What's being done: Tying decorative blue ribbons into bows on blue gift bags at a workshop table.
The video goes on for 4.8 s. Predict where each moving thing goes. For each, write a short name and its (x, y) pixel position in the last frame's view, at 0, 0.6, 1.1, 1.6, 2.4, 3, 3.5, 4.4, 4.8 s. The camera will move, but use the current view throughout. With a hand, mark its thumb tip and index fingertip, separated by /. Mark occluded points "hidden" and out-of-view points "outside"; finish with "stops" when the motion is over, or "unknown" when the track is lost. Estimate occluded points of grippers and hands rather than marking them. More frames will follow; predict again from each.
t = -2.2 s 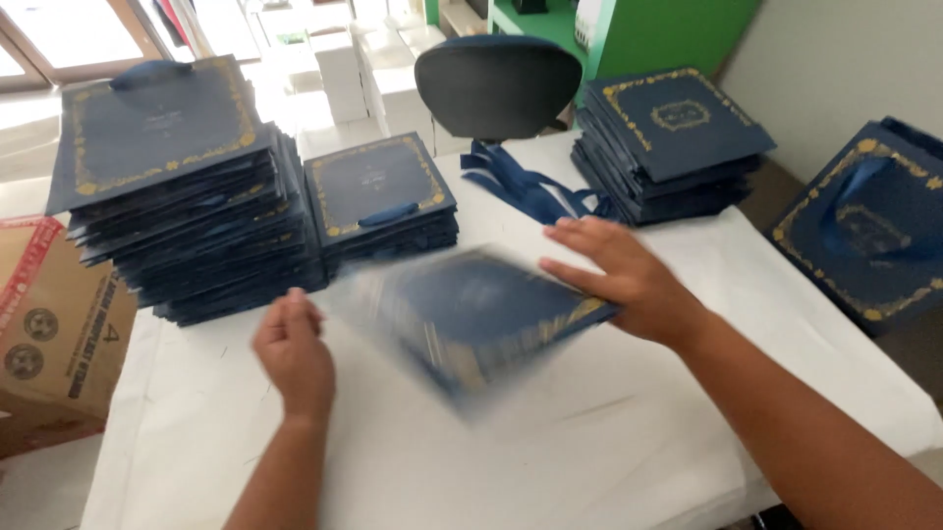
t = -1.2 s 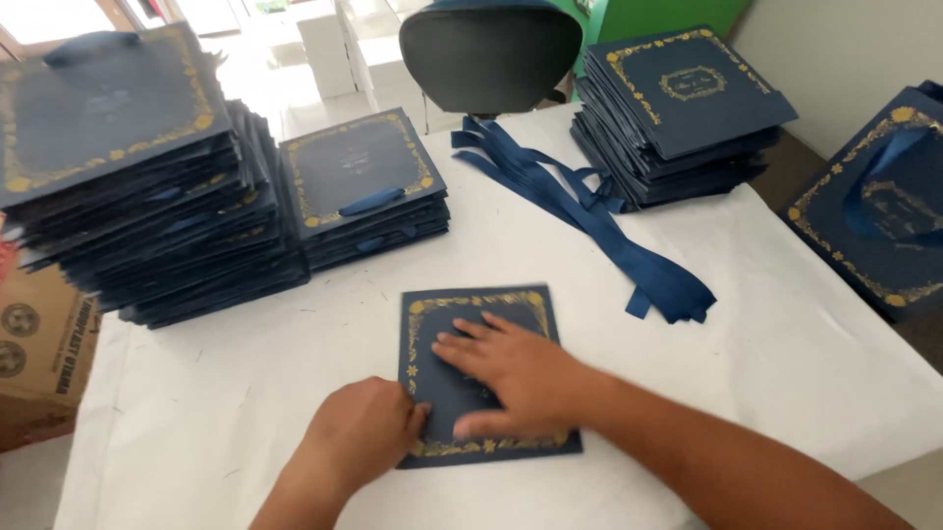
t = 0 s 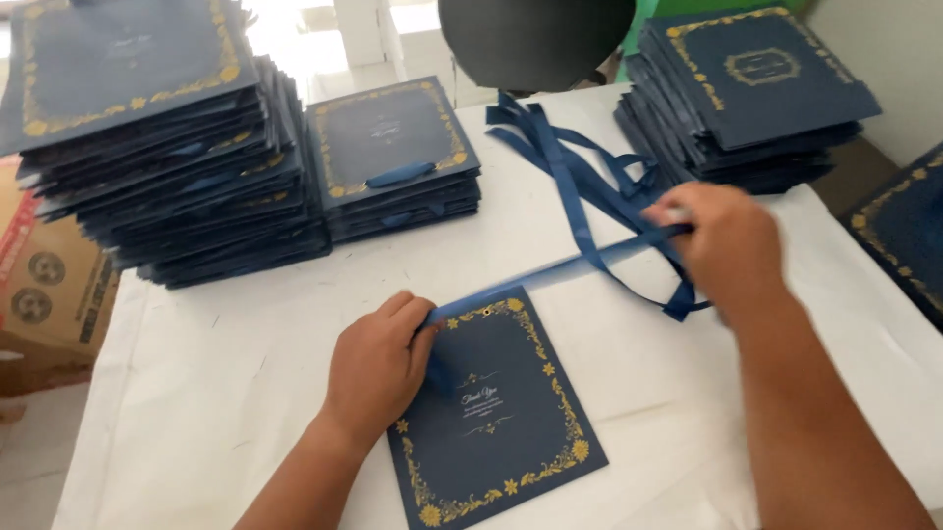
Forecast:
blue satin ribbon: (567, 268) (600, 324) (616, 301) (605, 305) (607, 304) (607, 313) stops
left hand: (436, 322)/(434, 325) (494, 369)/(479, 353) (466, 328)/(461, 345) (472, 330)/(469, 337) (470, 331)/(468, 320) (468, 326)/(469, 317) (472, 339)/(475, 328) (468, 347)/(477, 333) (475, 342)/(477, 330)
right hand: (663, 217)/(662, 220) (457, 381)/(441, 308) (493, 326)/(491, 297) (490, 340)/(482, 302) (488, 330)/(485, 312) (485, 331)/(482, 326) (486, 329)/(479, 323) (485, 336)/(481, 343) (487, 331)/(483, 332)

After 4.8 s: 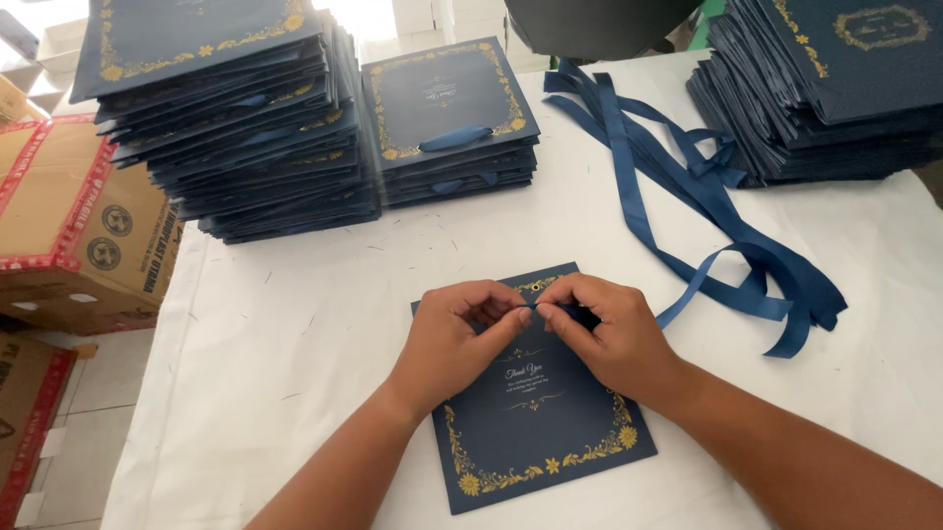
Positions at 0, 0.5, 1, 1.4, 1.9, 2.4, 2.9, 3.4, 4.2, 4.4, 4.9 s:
navy gift bag with gold floral border: (526, 381) (525, 381) (535, 438) (551, 448) (553, 449) (554, 449) (552, 438) (520, 429) (521, 434) (532, 428) (584, 431)
blue satin ribbon: (681, 300) (684, 300) (671, 308) (669, 310) (665, 312) (664, 310) (665, 306) (663, 327) (490, 240) (417, 270) (377, 293)
left hand: (527, 317)/(530, 305) (536, 331)/(524, 278) (507, 339)/(513, 326) (502, 345)/(526, 329) (510, 347)/(528, 328) (517, 352)/(534, 325) (507, 338)/(527, 309) (442, 264)/(434, 222) (468, 252)/(476, 261) (358, 225)/(387, 228) (266, 236)/(318, 239)
right hand: (540, 306)/(536, 307) (550, 294)/(551, 299) (533, 331)/(545, 341) (538, 342)/(549, 349) (537, 344)/(548, 350) (534, 345)/(545, 349) (525, 365)/(513, 300) (534, 355)/(519, 282) (512, 360)/(512, 295) (526, 356)/(524, 296) (563, 353)/(566, 299)

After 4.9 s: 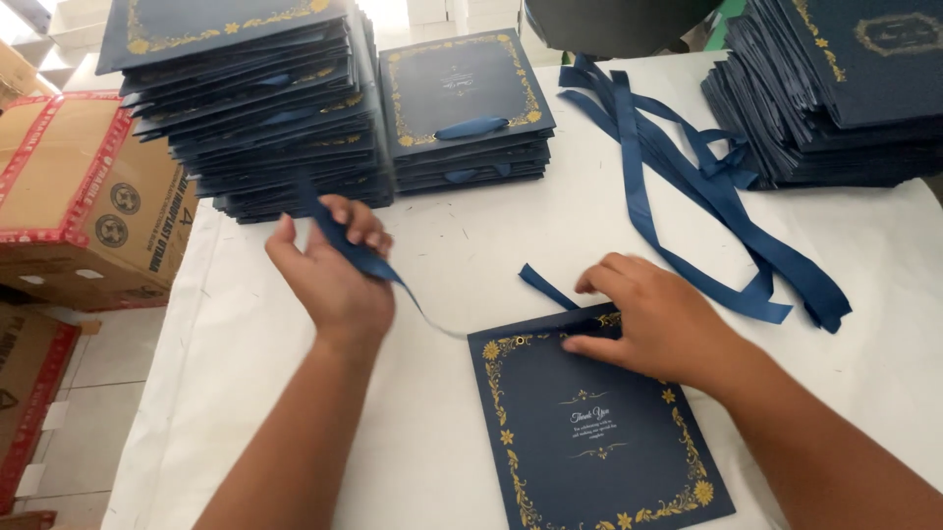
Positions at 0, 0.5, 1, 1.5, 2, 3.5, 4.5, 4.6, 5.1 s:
blue satin ribbon: (392, 277) (549, 277) (549, 296) (564, 292) (563, 291) (572, 294) (599, 277) stops
left hand: (286, 215)/(337, 221) (556, 299)/(537, 291) (567, 314)/(550, 327) (562, 306)/(552, 275) (553, 301)/(556, 291) (555, 303)/(557, 300) (522, 336)/(519, 338) (523, 331)/(522, 335) (508, 335)/(521, 343)
right hand: (572, 344)/(576, 292) (572, 314)/(571, 264) (582, 305)/(561, 303) (571, 302)/(569, 294) (572, 298)/(571, 292) (560, 296)/(558, 296) (539, 343)/(549, 345) (538, 345)/(549, 348) (539, 355)/(548, 360)

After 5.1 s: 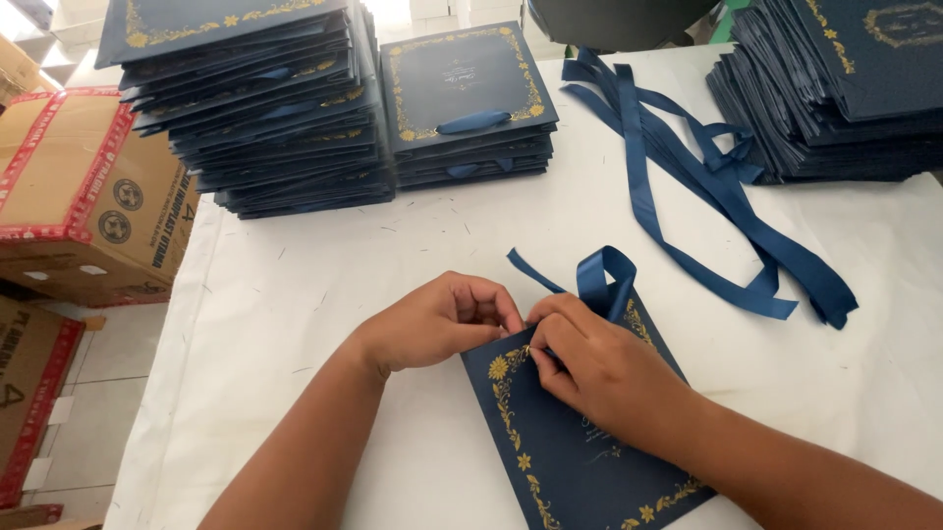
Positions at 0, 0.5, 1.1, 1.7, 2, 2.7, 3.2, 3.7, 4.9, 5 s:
navy gift bag with gold floral border: (594, 418) (591, 422) (592, 436) (594, 440) (566, 442) (560, 428) stops
blue satin ribbon: (603, 274) (597, 280) (532, 357) (552, 352) (549, 350) (545, 325) (544, 317) (538, 322) (538, 333) (537, 332)
left hand: (508, 330)/(521, 339) (509, 347)/(518, 350) (438, 235)/(426, 211) (482, 316)/(468, 324) (485, 296)/(471, 304) (526, 349)/(511, 336) (515, 330)/(503, 327) (506, 309)/(503, 328) (490, 299)/(471, 308) (487, 296)/(474, 306)
right hand: (538, 350)/(548, 355) (530, 363)/(536, 365) (553, 359)/(539, 310) (557, 317)/(567, 321) (565, 283)/(576, 286) (582, 328)/(582, 318) (584, 327)/(582, 312) (576, 305)/(572, 298) (564, 305)/(587, 313) (565, 297)/(583, 306)

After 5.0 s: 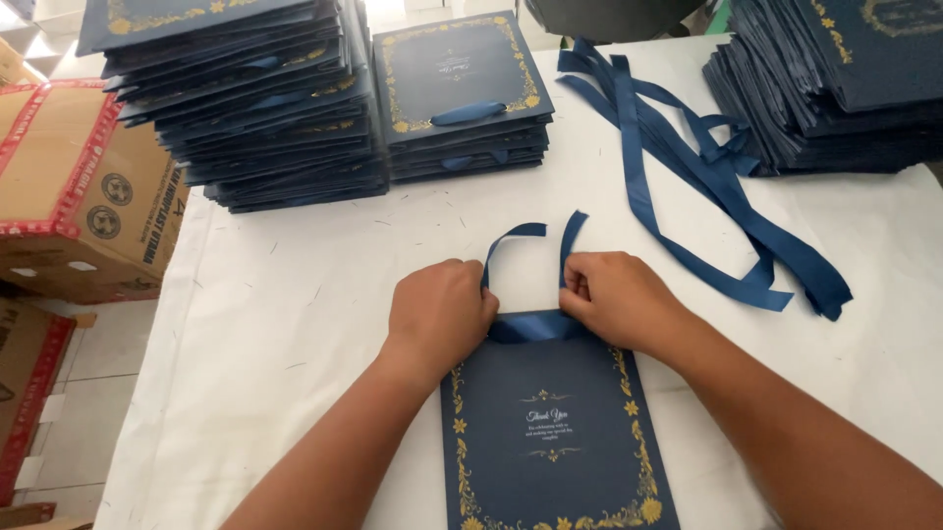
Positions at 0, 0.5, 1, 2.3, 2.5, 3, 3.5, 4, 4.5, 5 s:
navy gift bag with gold floral border: (548, 423) (558, 438) (550, 455) (545, 436) (545, 437) (545, 436) (545, 436) (545, 436) (545, 436) (533, 399)
blue satin ribbon: (532, 325) (533, 341) (539, 357) (518, 342) (518, 340) (517, 339) (518, 337) (517, 338) (517, 336) (496, 303)
left hand: (482, 290)/(469, 300) (481, 270)/(463, 279) (476, 254)/(454, 261) (506, 265)/(483, 217) (478, 227)/(472, 218) (494, 211)/(500, 205) (498, 205)/(506, 217) (474, 197)/(491, 210) (498, 235)/(501, 215) (463, 187)/(468, 198)
right hand: (560, 290)/(578, 300) (558, 271)/(568, 278) (564, 275)/(571, 266) (526, 222)/(527, 223) (524, 216)/(522, 216) (504, 218)/(506, 227) (504, 215)/(506, 213) (492, 219)/(495, 232) (492, 237)/(502, 243) (496, 249)/(509, 217)

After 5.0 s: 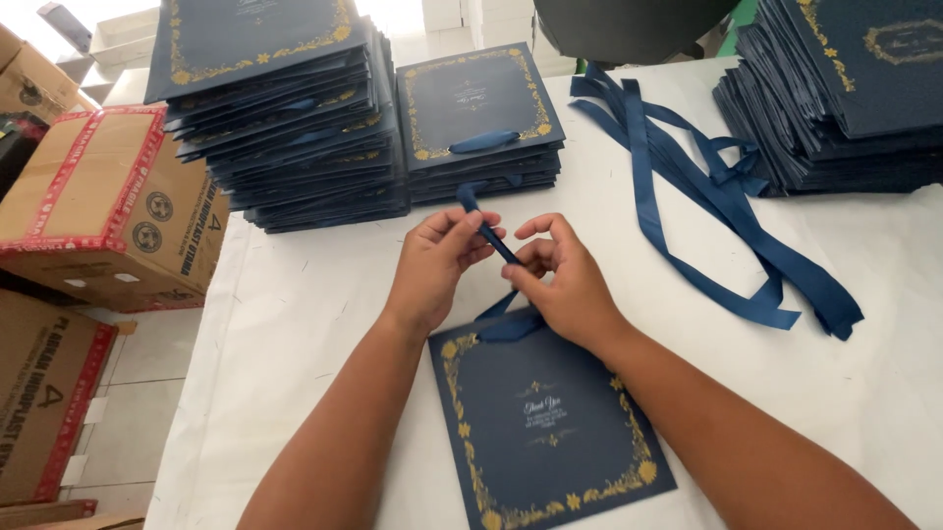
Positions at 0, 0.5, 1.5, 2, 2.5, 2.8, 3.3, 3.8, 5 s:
navy gift bag with gold floral border: (544, 412) (548, 365) (530, 384) (529, 379) (529, 373) (530, 371) (533, 368) (544, 371) (550, 382)
blue satin ribbon: (510, 321) (505, 260) (490, 282) (489, 285) (498, 282) (500, 279) (506, 277) (517, 277) (517, 292)
left hand: (479, 214)/(483, 224) (493, 238)/(489, 254) (490, 262)/(463, 176) (482, 265)/(463, 182) (496, 268)/(480, 168) (495, 267)/(495, 185) (505, 261)/(493, 179) (503, 238)/(486, 172) (504, 236)/(509, 234)
right hand: (509, 270)/(521, 241) (510, 251)/(520, 255) (500, 262)/(504, 275) (507, 267)/(505, 268) (513, 268)/(510, 275) (520, 265)/(507, 269) (518, 255)/(513, 262) (532, 241)/(527, 233) (527, 245)/(520, 244)

